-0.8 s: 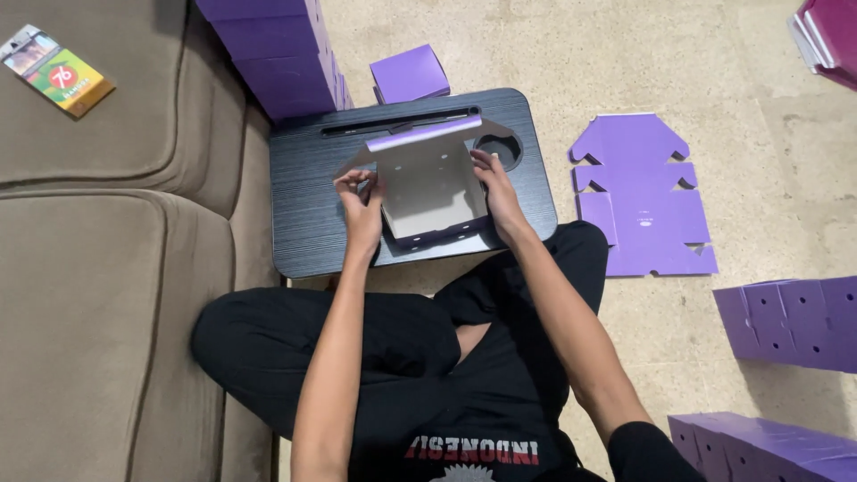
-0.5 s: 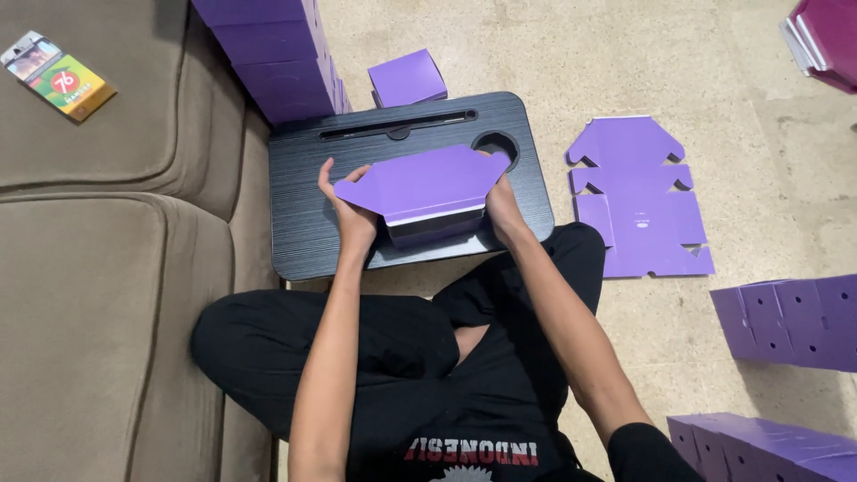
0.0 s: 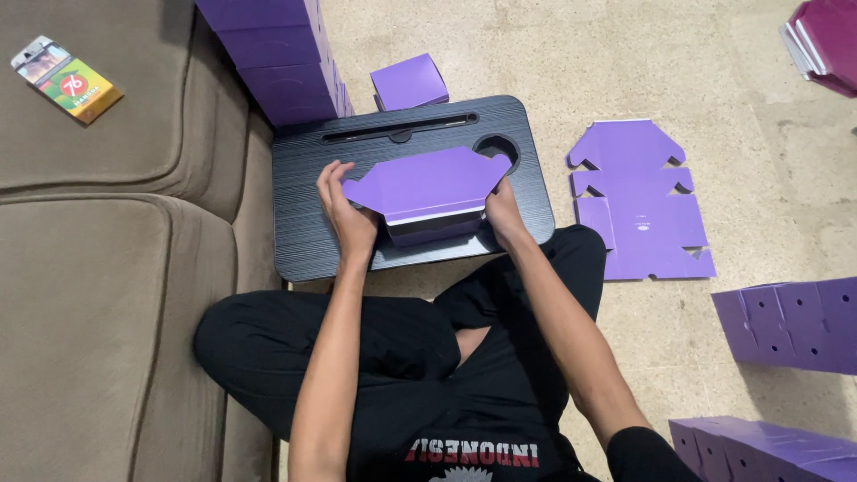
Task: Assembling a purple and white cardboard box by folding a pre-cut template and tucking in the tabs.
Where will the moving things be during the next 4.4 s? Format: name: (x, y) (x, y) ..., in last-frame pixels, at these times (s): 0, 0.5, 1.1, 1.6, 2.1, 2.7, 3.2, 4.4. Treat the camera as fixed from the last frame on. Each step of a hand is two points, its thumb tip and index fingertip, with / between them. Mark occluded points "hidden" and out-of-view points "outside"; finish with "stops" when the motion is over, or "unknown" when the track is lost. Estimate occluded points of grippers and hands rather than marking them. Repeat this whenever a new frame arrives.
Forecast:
left hand: (380, 188)/(352, 167) (361, 176)/(353, 157) (402, 197)/(386, 161) (393, 198)/(387, 194) (388, 207)/(378, 178) (397, 211)/(386, 190) (385, 205)/(370, 181) (394, 229)/(388, 194)
right hand: (469, 184)/(482, 157) (499, 167)/(500, 150) (460, 175)/(491, 129) (463, 175)/(485, 137) (461, 170)/(470, 141) (469, 141)/(464, 119) (463, 139)/(470, 121) (459, 213)/(453, 180)

